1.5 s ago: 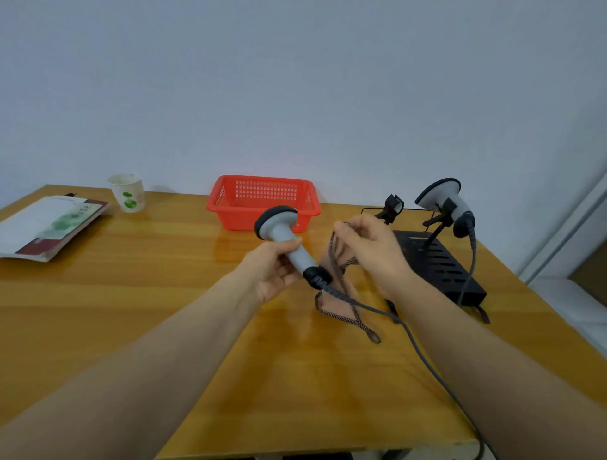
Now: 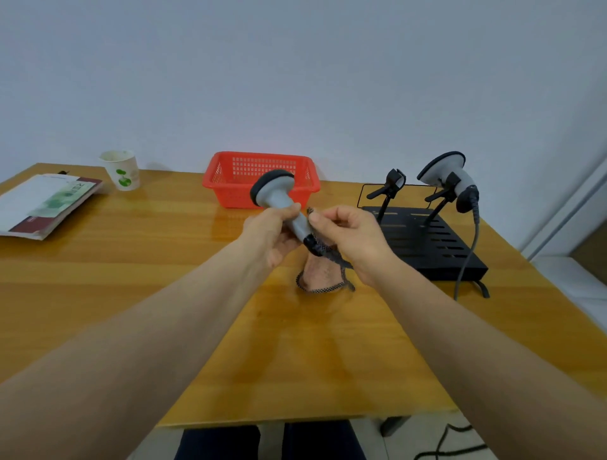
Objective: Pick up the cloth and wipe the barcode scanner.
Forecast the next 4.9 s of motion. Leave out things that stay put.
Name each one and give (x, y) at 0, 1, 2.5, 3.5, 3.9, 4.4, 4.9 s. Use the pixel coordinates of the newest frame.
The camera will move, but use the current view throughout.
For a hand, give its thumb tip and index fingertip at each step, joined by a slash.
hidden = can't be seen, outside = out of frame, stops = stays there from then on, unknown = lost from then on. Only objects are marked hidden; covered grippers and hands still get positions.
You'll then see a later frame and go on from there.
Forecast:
grey barcode scanner: (285, 207) (298, 193) (312, 187) (316, 191) (324, 197) (333, 217) (339, 211)
pink cloth with dark trim: (322, 268) (326, 268) (340, 269) (335, 271) (340, 279) (350, 244) (355, 247)
left hand: (304, 209)/(300, 215) (310, 196)/(312, 200) (330, 215)/(329, 203) (319, 209)/(320, 202) (323, 212)/(328, 208) (350, 263)/(334, 227) (345, 262)/(346, 244)
right hand: (311, 217)/(313, 219) (322, 225)/(326, 218) (346, 221)/(352, 216) (325, 223)/(334, 227) (347, 238)/(356, 234) (339, 201)/(350, 205) (355, 212)/(361, 213)

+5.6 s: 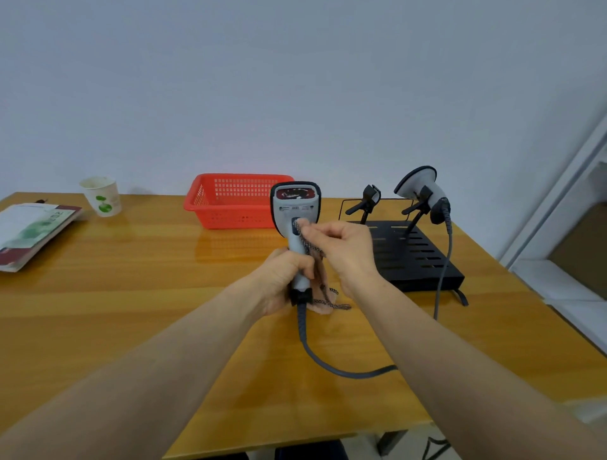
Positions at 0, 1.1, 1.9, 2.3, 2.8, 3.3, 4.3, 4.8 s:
grey barcode scanner: (296, 234) (267, 219) (285, 240) (291, 240) (297, 250) (291, 252) (293, 255) (298, 258)
pink cloth with dark trim: (321, 280) (314, 296) (326, 282) (329, 265) (331, 257) (322, 267) (323, 277) (335, 264)
left hand: (310, 281)/(319, 268) (303, 218)/(299, 231) (318, 260)/(319, 253) (312, 259)/(308, 256) (315, 267)/(304, 261) (313, 270)/(296, 262) (312, 286)/(298, 274) (312, 281)/(299, 272)
right hand: (302, 226)/(304, 228) (299, 273)/(306, 268) (292, 228)/(295, 225) (344, 212)/(343, 211) (327, 218)/(337, 196) (302, 235)/(301, 210) (337, 241)/(324, 232) (336, 217)/(338, 201)

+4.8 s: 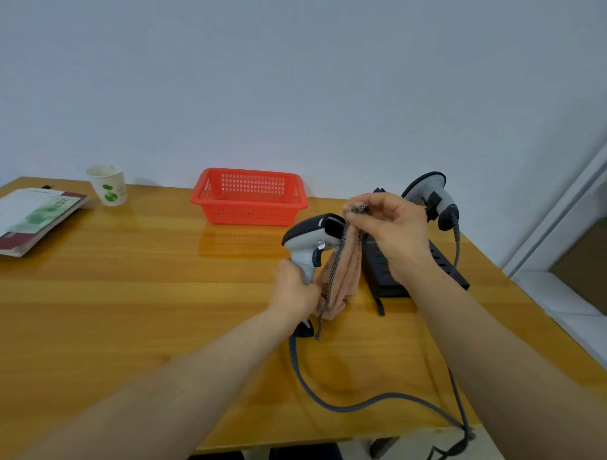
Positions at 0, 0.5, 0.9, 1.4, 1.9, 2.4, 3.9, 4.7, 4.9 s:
grey barcode scanner: (304, 258) (305, 260) (295, 262) (279, 263) (283, 260) (287, 265) (286, 260) stops
pink cloth with dark trim: (343, 267) (341, 280) (339, 280) (329, 305) (342, 257) (319, 265) (322, 270) (316, 268) (323, 266)
left hand: (318, 282)/(305, 272) (308, 284)/(298, 267) (304, 291)/(293, 278) (295, 291)/(285, 285) (303, 288)/(292, 277) (306, 289)/(292, 285) (304, 283)/(290, 282) (295, 284)/(288, 281) (302, 284)/(288, 283)
right hand: (346, 218)/(349, 203) (327, 222)/(321, 214) (343, 220)/(342, 212) (345, 295)/(310, 285) (348, 226)/(333, 213) (320, 234)/(317, 230) (324, 231)/(316, 235) (303, 247)/(300, 227) (316, 245)/(317, 233)

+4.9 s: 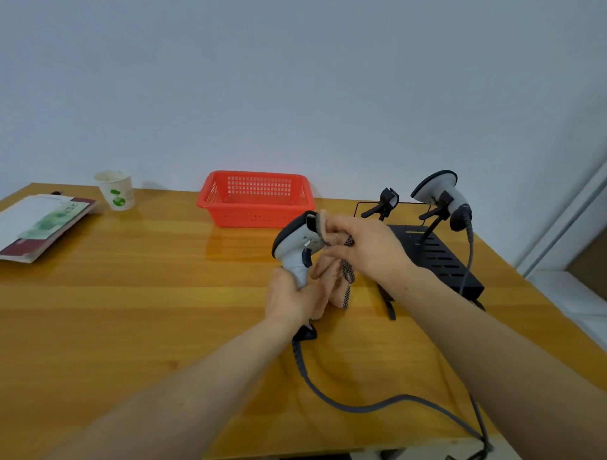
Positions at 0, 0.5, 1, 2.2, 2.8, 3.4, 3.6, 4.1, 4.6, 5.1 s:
pink cloth with dark trim: (332, 270) (333, 268) (338, 277) (340, 271) (330, 273) (328, 272) (331, 280) (345, 269) (331, 272) (330, 277)
left hand: (311, 288)/(296, 287) (314, 281)/(299, 282) (314, 287)/(300, 286) (306, 285)/(294, 282) (303, 287)/(290, 287) (301, 292)/(291, 286) (296, 292)/(285, 285) (300, 287)/(288, 281) stops
right hand: (325, 248)/(325, 236) (325, 243)/(325, 228) (335, 236)/(329, 224) (339, 232)/(325, 222) (334, 238)/(320, 230) (326, 235)/(305, 230) (338, 243)/(324, 234) (352, 216)/(351, 228) (327, 232)/(332, 223) (332, 234)/(339, 229)

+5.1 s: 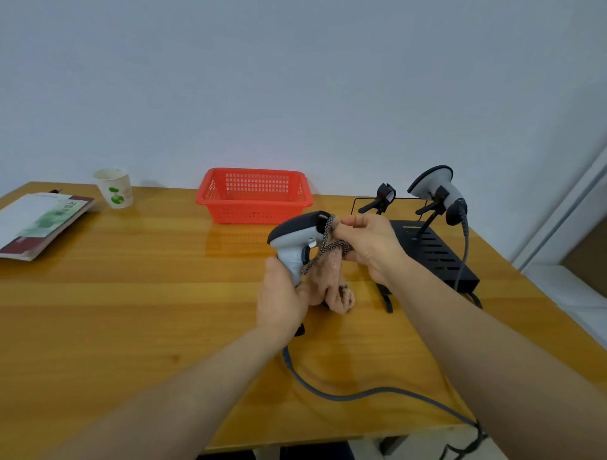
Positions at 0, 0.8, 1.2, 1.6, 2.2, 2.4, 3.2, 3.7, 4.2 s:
left hand: (301, 282)/(288, 272) (304, 286)/(294, 277) (309, 276)/(295, 267) (305, 276)/(287, 263) (299, 277)/(287, 264) (303, 279)/(288, 266) (302, 278)/(291, 267) (306, 279)/(294, 270) (310, 282)/(301, 273)
right hand: (330, 229)/(336, 224) (328, 222)/(323, 210) (337, 218)/(339, 213) (330, 241)/(322, 239) (316, 237)/(318, 238) (322, 235)/(324, 234) (332, 214)/(335, 210) (353, 222)/(355, 214) (339, 223)/(331, 224)

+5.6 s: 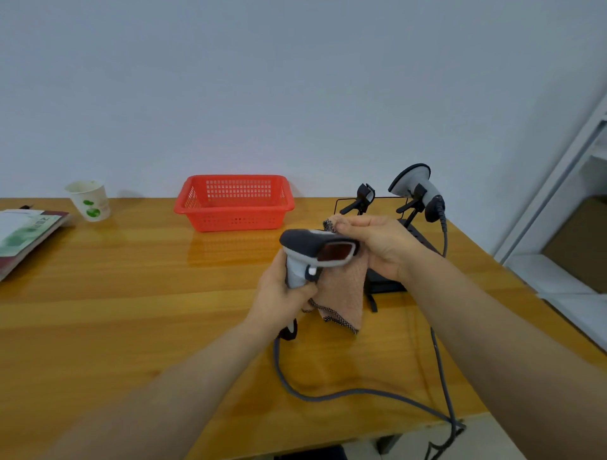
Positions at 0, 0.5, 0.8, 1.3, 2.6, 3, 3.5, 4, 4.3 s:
grey barcode scanner: (301, 271) (283, 256) (283, 258) (281, 258) (285, 259) (284, 258) (278, 264) stops
pink cloth with dark trim: (341, 285) (348, 284) (353, 290) (353, 291) (341, 289) (342, 286) (323, 290) (325, 296) (339, 295)
left hand: (313, 284)/(309, 253) (301, 276)/(292, 268) (300, 277)/(290, 270) (295, 272)/(283, 265) (301, 276)/(288, 273) (298, 275)/(284, 274) (283, 282)/(272, 274) (291, 279)/(278, 279) (290, 283)/(276, 282)
right hand: (333, 226)/(327, 226) (329, 223)/(323, 215) (321, 236)/(315, 228) (321, 233)/(316, 230) (330, 235)/(323, 227) (328, 237)/(321, 231) (299, 233)/(295, 232) (300, 234)/(293, 231) (320, 248)/(310, 237)

